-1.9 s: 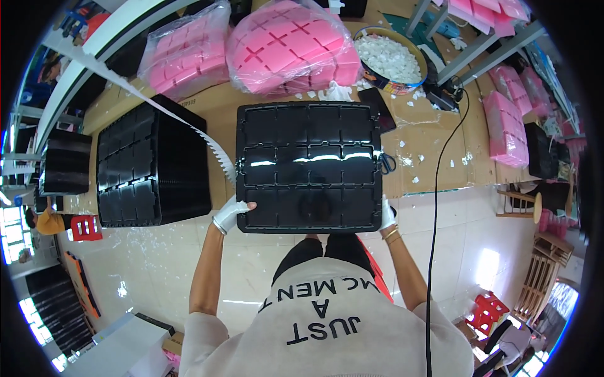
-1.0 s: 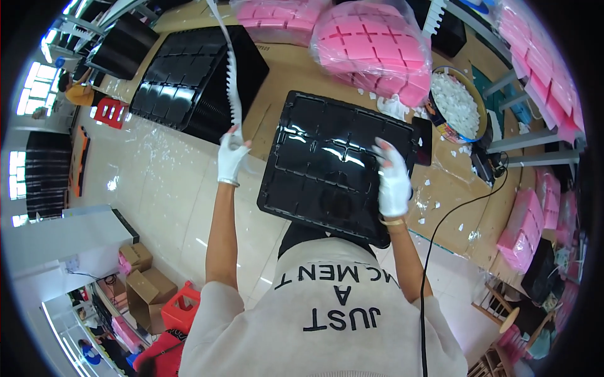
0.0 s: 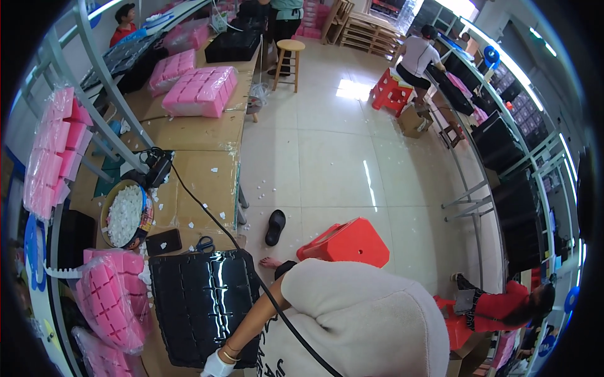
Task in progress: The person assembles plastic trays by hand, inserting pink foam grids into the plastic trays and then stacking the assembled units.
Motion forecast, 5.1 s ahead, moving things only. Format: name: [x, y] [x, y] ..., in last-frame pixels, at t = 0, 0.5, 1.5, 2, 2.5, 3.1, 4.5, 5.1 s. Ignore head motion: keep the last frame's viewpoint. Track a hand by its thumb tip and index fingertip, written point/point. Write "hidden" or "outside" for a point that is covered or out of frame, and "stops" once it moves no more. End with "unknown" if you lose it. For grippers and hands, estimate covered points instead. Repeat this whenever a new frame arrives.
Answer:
long white serrated adhesive strip: outside outside outside outside [192, 375] outside outside outside
left hand: outside outside/[213, 371] [253, 373]/[254, 372] [271, 364]/[275, 366] [266, 365]/[269, 366] [259, 366]/[257, 367] [248, 361]/[250, 357] [284, 373]/[289, 372]
right hand: outside [236, 374]/[240, 374] [206, 357]/[205, 357] [173, 349]/[171, 351] [174, 344]/[174, 345] [176, 349]/[173, 351] [241, 355]/[239, 355] [257, 348]/[255, 343]

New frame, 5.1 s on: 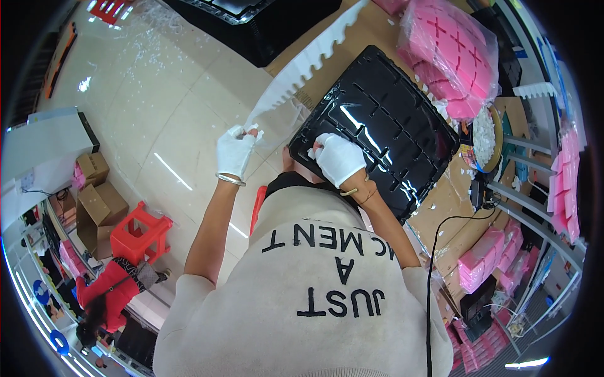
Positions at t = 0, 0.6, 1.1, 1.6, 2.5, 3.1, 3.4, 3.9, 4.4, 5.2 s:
long white serrated adhesive strip: [304, 64] [350, 56] [340, 41] [412, 66] [331, 8] [432, 105] [456, 123] [476, 144] [436, 69] outside
left hand: [255, 132]/[252, 138] [288, 135]/[287, 134] [307, 128]/[305, 123] [336, 137]/[336, 131] [312, 174]/[309, 176] [349, 179]/[347, 167] [367, 181]/[364, 171] [376, 186]/[375, 177] [349, 151]/[343, 157] [321, 145]/[317, 144]
right hand: [316, 150]/[320, 153] [314, 149]/[320, 150] [344, 157]/[344, 157] [351, 146]/[352, 138] [403, 191]/[402, 192] [391, 195]/[392, 194] [384, 201]/[383, 202] [384, 188]/[383, 185] [440, 154]/[440, 155] [440, 129]/[441, 130]

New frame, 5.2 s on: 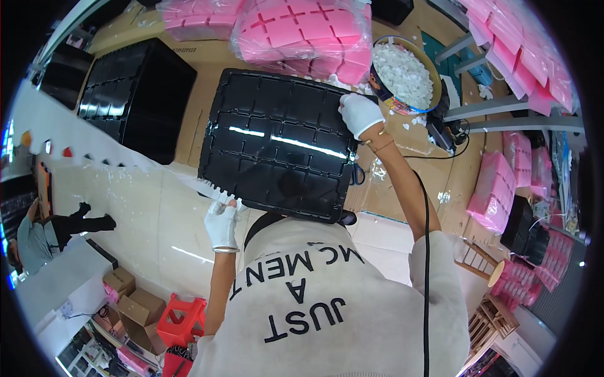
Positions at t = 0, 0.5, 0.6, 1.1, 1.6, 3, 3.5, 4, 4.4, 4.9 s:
long white serrated adhesive strip: [99, 146] [51, 198] [51, 198] [102, 99] [104, 107] [103, 72] stops
pink foam grid sheet: hidden hidden hidden hidden hidden [297, 20] [305, 22] [287, 119] [279, 137] [275, 140]
left hand: [234, 199]/[232, 200] [180, 189]/[180, 193] [178, 186]/[177, 187] [189, 182]/[188, 185] [184, 185]/[182, 181] [259, 41]/[259, 42] [260, 33]/[262, 32] [241, 143]/[243, 139] [230, 161]/[233, 160] [227, 154]/[228, 144]
right hand: [343, 108]/[346, 107] [393, 87]/[395, 90] [387, 89]/[389, 92] [342, 106]/[348, 104] [330, 123]/[335, 121] [353, 35]/[353, 36] [367, 58]/[367, 54] [334, 172]/[334, 166] [326, 191]/[328, 188] [333, 167]/[334, 163]

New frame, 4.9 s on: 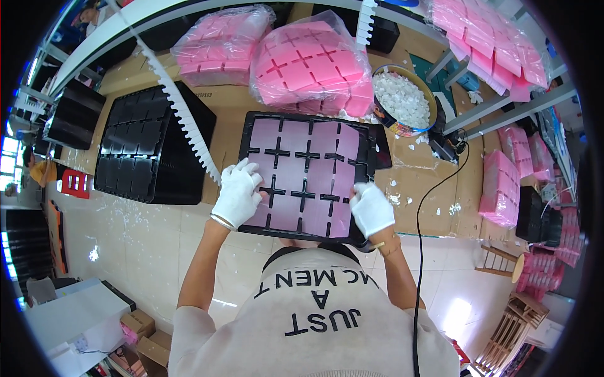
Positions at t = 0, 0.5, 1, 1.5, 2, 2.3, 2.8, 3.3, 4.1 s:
left hand: [259, 192]/[259, 183] [264, 141]/[254, 137] [264, 137]/[263, 138] [268, 133]/[266, 135] [265, 139]/[260, 138] [265, 139]/[257, 135] [304, 158]/[293, 137] [306, 152]/[297, 128] [337, 205]/[331, 201]
right hand: [356, 193]/[356, 190] [349, 140]/[359, 143] [353, 139]/[353, 131] [365, 133]/[364, 129] [358, 135]/[361, 118] [359, 136]/[362, 120] [324, 166]/[329, 140] [346, 149]/[356, 133] [353, 199]/[357, 196]

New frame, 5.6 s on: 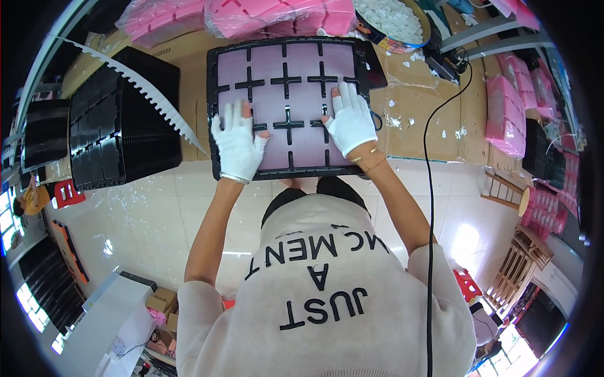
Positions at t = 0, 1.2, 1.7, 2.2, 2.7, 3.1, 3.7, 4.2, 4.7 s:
black plastic tray: [288, 106] [286, 106] [289, 106] [83, 121] [81, 169] [95, 136] stops
long white serrated adhesive strip: [146, 90] [146, 90] [146, 90] [146, 90] [141, 39] [157, 38] [157, 38] [119, 108] outside
left hand: [269, 133]/[249, 103] [246, 184]/[235, 155] [253, 176]/[240, 152] [113, 231]/[101, 230] [103, 196]/[109, 192] [124, 164]/[112, 185] [138, 183]/[121, 190] [210, 176]/[212, 162] [128, 174]/[124, 174]
right hand: [325, 117]/[338, 90] [352, 172]/[342, 159] [355, 174]/[346, 162] [394, 188]/[474, 59] [179, 32]/[173, 24] [134, 84]/[126, 78] [167, 88]/[152, 79] [181, 144]/[191, 162] [232, 103]/[230, 100]

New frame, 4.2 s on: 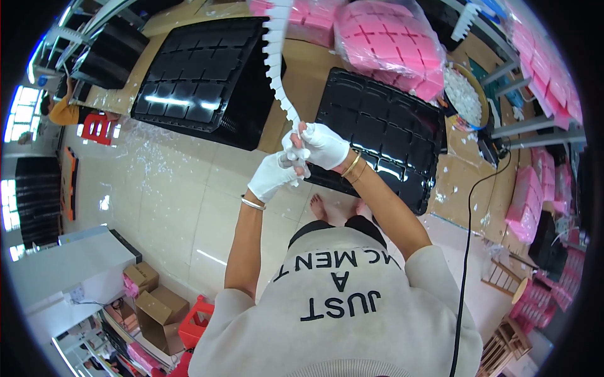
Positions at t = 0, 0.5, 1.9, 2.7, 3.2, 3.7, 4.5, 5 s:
black plastic tray: [200, 74] [200, 74] [148, 96] [371, 150] [366, 145] stops
long white serrated adhesive strip: [276, 61] [426, 53] stops
pink foam grid sheet: hidden hidden [181, 105] [371, 150] [366, 145] stops
left hand: [302, 171]/[303, 160] [222, 128]/[217, 126] [84, 254]/[81, 223] [293, 169]/[291, 162] [364, 147]/[364, 125] [385, 137]/[380, 110] [338, 123]/[327, 103] [329, 110]/[317, 88]
right hand: [300, 129]/[298, 149] [344, 119]/[340, 116] [331, 101]/[314, 75] [434, 162]/[443, 153] [385, 145]/[396, 122] [395, 146]/[410, 126] [394, 149]/[400, 128] [394, 148]/[400, 127]

